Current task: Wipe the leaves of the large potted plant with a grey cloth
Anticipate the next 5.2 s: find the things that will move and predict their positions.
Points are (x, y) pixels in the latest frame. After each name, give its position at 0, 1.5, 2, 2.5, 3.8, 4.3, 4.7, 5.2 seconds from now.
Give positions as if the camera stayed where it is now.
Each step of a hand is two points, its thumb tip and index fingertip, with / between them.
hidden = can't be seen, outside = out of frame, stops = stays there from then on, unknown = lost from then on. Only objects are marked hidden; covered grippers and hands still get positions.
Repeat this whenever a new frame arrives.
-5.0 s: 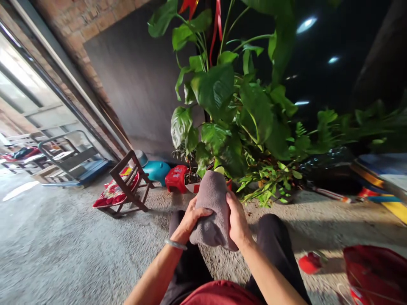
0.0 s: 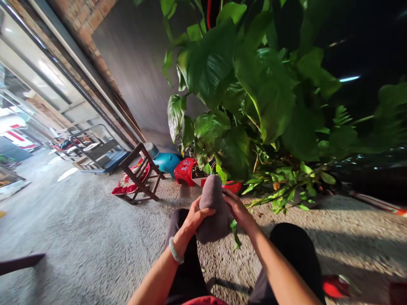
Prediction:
grey cloth: (213, 209) (214, 178) (213, 184) (214, 190) (186, 155) (176, 139) (189, 204) (221, 165)
left hand: (216, 210)/(214, 200) (216, 176)/(215, 172) (220, 183)/(220, 176) (217, 193)/(217, 183) (195, 162)/(190, 155) (177, 144)/(171, 138) (194, 204)/(198, 195) (229, 173)/(225, 160)
right hand: (218, 195)/(217, 191) (226, 176)/(226, 181) (226, 178)/(228, 182) (228, 178)/(228, 182) (230, 181)/(232, 183) (227, 181)/(228, 184) (228, 183)/(229, 184) (252, 182)/(251, 174)

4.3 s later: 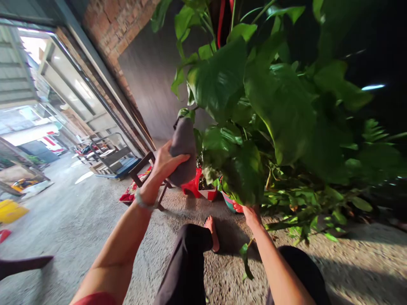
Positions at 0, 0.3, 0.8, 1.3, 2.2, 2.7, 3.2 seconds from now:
grey cloth: (183, 152) (194, 224) (230, 184) (234, 178) (314, 208) (318, 213) hidden
left hand: (184, 158)/(178, 152) (199, 224)/(204, 213) (239, 195)/(234, 179) (243, 191)/(236, 176) (330, 215)/(314, 195) (337, 225)/(330, 209) unknown
right hand: (237, 199)/(238, 202) (238, 201)/(239, 202) (266, 204)/(265, 194) (255, 204)/(258, 202) (264, 198)/(261, 197) unknown

